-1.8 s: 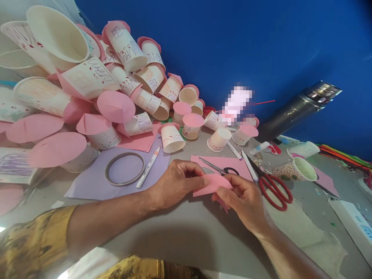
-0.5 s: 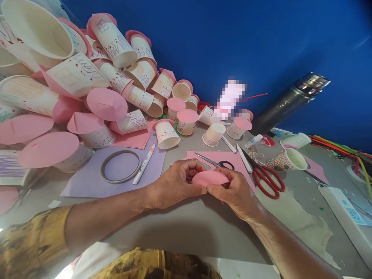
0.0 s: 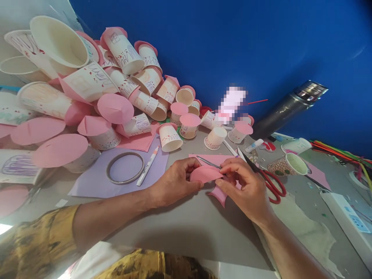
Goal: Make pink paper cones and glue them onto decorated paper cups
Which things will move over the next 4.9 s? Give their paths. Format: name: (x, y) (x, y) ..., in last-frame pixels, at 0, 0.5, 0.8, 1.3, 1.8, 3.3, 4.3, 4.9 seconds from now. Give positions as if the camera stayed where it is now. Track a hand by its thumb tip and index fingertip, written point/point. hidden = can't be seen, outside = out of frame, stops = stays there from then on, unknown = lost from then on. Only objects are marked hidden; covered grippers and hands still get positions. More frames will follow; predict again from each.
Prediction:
pink paper circle: (206, 175) (207, 172) (198, 159) (194, 146) (188, 140) (195, 149) (193, 152) (189, 145)
small black-handled scissors: (214, 164) (220, 168) (222, 170) (225, 158) (211, 180) (210, 181) (209, 184) (211, 181)
left hand: (208, 186)/(206, 177) (205, 173)/(203, 179) (196, 158)/(193, 165) (191, 144)/(188, 149) (186, 140)/(182, 144) (193, 149)/(192, 151) (195, 150)/(200, 151) (191, 144)/(194, 151)
right hand: (220, 179)/(223, 174) (228, 174)/(224, 175) (228, 173)/(227, 173) (225, 170)/(221, 169) (204, 191)/(211, 193) (201, 193)/(215, 200) (201, 199)/(213, 203) (207, 198)/(213, 200)

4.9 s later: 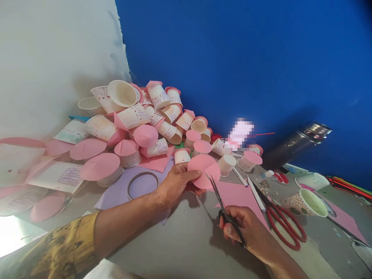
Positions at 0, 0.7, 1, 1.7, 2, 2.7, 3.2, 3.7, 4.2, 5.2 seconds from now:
pink paper circle: (204, 172) (211, 182) (213, 190) (212, 187) (208, 183) (211, 209) (212, 215) (211, 222) (213, 219) (217, 221)
small black-handled scissors: (224, 210) (231, 201) (230, 205) (228, 204) (227, 202) stops
left hand: (206, 172)/(207, 178) (213, 181)/(213, 179) (214, 189)/(213, 187) (215, 190)/(209, 186) (215, 191)/(212, 184) (219, 193)/(216, 190) (221, 204)/(213, 204) (218, 211)/(216, 212) (217, 207)/(211, 212) (216, 204)/(215, 212)
right hand: (219, 228)/(224, 233) (236, 207)/(236, 201) (233, 209)/(235, 204) (239, 215)/(241, 215) (234, 213)/(237, 216) (222, 214)/(227, 222) (223, 212)/(227, 218) (221, 218)/(222, 223) (219, 213)/(224, 225) (220, 213)/(222, 214)

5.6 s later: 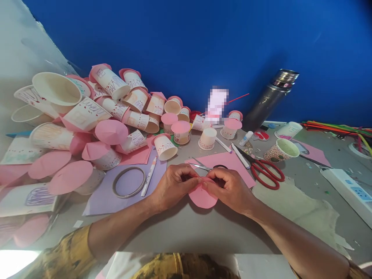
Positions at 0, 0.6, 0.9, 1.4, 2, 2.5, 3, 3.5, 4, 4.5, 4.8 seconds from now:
left hand: (202, 178)/(200, 186) (205, 182)/(203, 185) (203, 181)/(199, 186) (203, 182)/(200, 187) (205, 181)/(201, 186) (206, 181)/(206, 184) (203, 184)/(211, 183) (204, 178)/(207, 181) (205, 179)/(205, 182) stops
right hand: (203, 182)/(209, 189) (207, 181)/(214, 188) (206, 182)/(213, 189) (204, 182)/(211, 190) (206, 182)/(213, 190) (209, 179)/(211, 187) (211, 184)/(206, 187) (206, 180)/(208, 186) stops

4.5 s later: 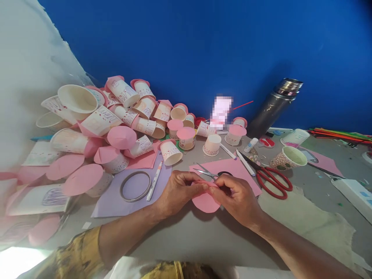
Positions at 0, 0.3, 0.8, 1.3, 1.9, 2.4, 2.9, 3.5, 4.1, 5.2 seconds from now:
pink paper circle: (206, 198) (206, 197) (206, 193) (209, 193) (209, 206) (206, 198) (196, 172) (196, 169) (199, 174) (199, 186)
white glue stick: (251, 145) (251, 145) (251, 145) (251, 145) (251, 145) (251, 145) (257, 141) (219, 160) (212, 170) (212, 174)
left hand: (212, 186)/(211, 190) (210, 187)/(209, 190) (210, 184)/(207, 188) (214, 189)/(211, 191) (217, 204)/(210, 205) (214, 197)/(207, 200) (201, 169)/(194, 179) (194, 167)/(195, 169) (195, 170)/(201, 172) (201, 179)/(206, 184)
right hand: (210, 187)/(218, 197) (210, 188)/(219, 197) (214, 186)/(214, 193) (214, 184)/(213, 182) (212, 194)/(205, 177) (210, 193)/(201, 182) (247, 139)/(251, 137) (217, 164)/(213, 157) (210, 173)/(209, 167) (211, 174)/(210, 173)

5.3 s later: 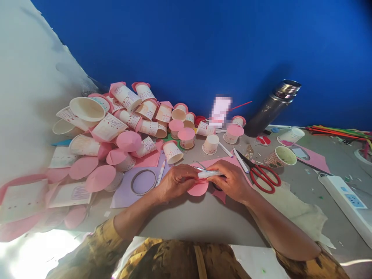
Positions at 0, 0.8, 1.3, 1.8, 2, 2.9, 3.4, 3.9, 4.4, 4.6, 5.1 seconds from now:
pink paper circle: (198, 185) (198, 186) (199, 189) (198, 189) (199, 190) (197, 182) (192, 177) (194, 182) (193, 183) (193, 184) (193, 186)
white glue stick: (209, 174) (223, 158) (214, 179) (218, 173) (212, 181) (217, 179) (201, 177) (203, 179) stops
left hand: (199, 180)/(204, 183) (201, 179)/(201, 181) (202, 180)/(200, 184) (199, 180)/(196, 185) (200, 181)/(199, 186) (201, 181)/(205, 175) (196, 171)/(200, 173) (193, 177)/(198, 185) (191, 178)/(192, 187) (191, 180)/(193, 188) (190, 182)/(197, 187)
right hand: (207, 175)/(207, 174) (221, 164)/(217, 157) (202, 182)/(205, 183) (205, 176)/(207, 178) (201, 183)/(208, 189) (205, 175)/(205, 176) (206, 177)/(202, 171) stops

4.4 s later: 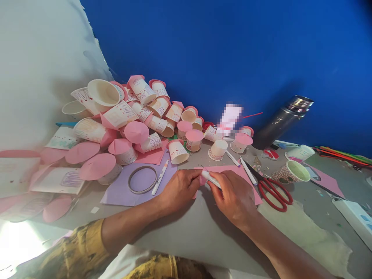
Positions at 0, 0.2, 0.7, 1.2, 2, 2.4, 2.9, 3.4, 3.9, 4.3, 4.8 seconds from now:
pink paper circle: (199, 184) (199, 185) (199, 189) (199, 191) (200, 192) (200, 182) (198, 178) (199, 178) (199, 175) stops
white glue stick: (212, 180) (212, 180) (212, 181) (213, 182) (215, 185) (231, 170) (227, 176) (229, 175) (230, 167) (223, 165) (216, 178)
left hand: (198, 180)/(197, 189) (198, 181)/(199, 190) (196, 184)/(203, 190) (198, 187)/(207, 192) (203, 189)/(207, 195) (204, 180)/(204, 187) (203, 172)/(206, 172) (202, 169)/(203, 167) (199, 179)/(201, 160) (202, 168)/(200, 168) (203, 167)/(198, 162)
right hand: (214, 179)/(210, 175) (213, 179)/(209, 175) (214, 180)/(210, 176) (213, 180)/(212, 179) (216, 183)/(211, 182) (227, 169)/(227, 168) (223, 175)/(220, 173) (225, 174)/(222, 172) (227, 166)/(225, 158) (225, 165)/(221, 167) (210, 178)/(206, 176)

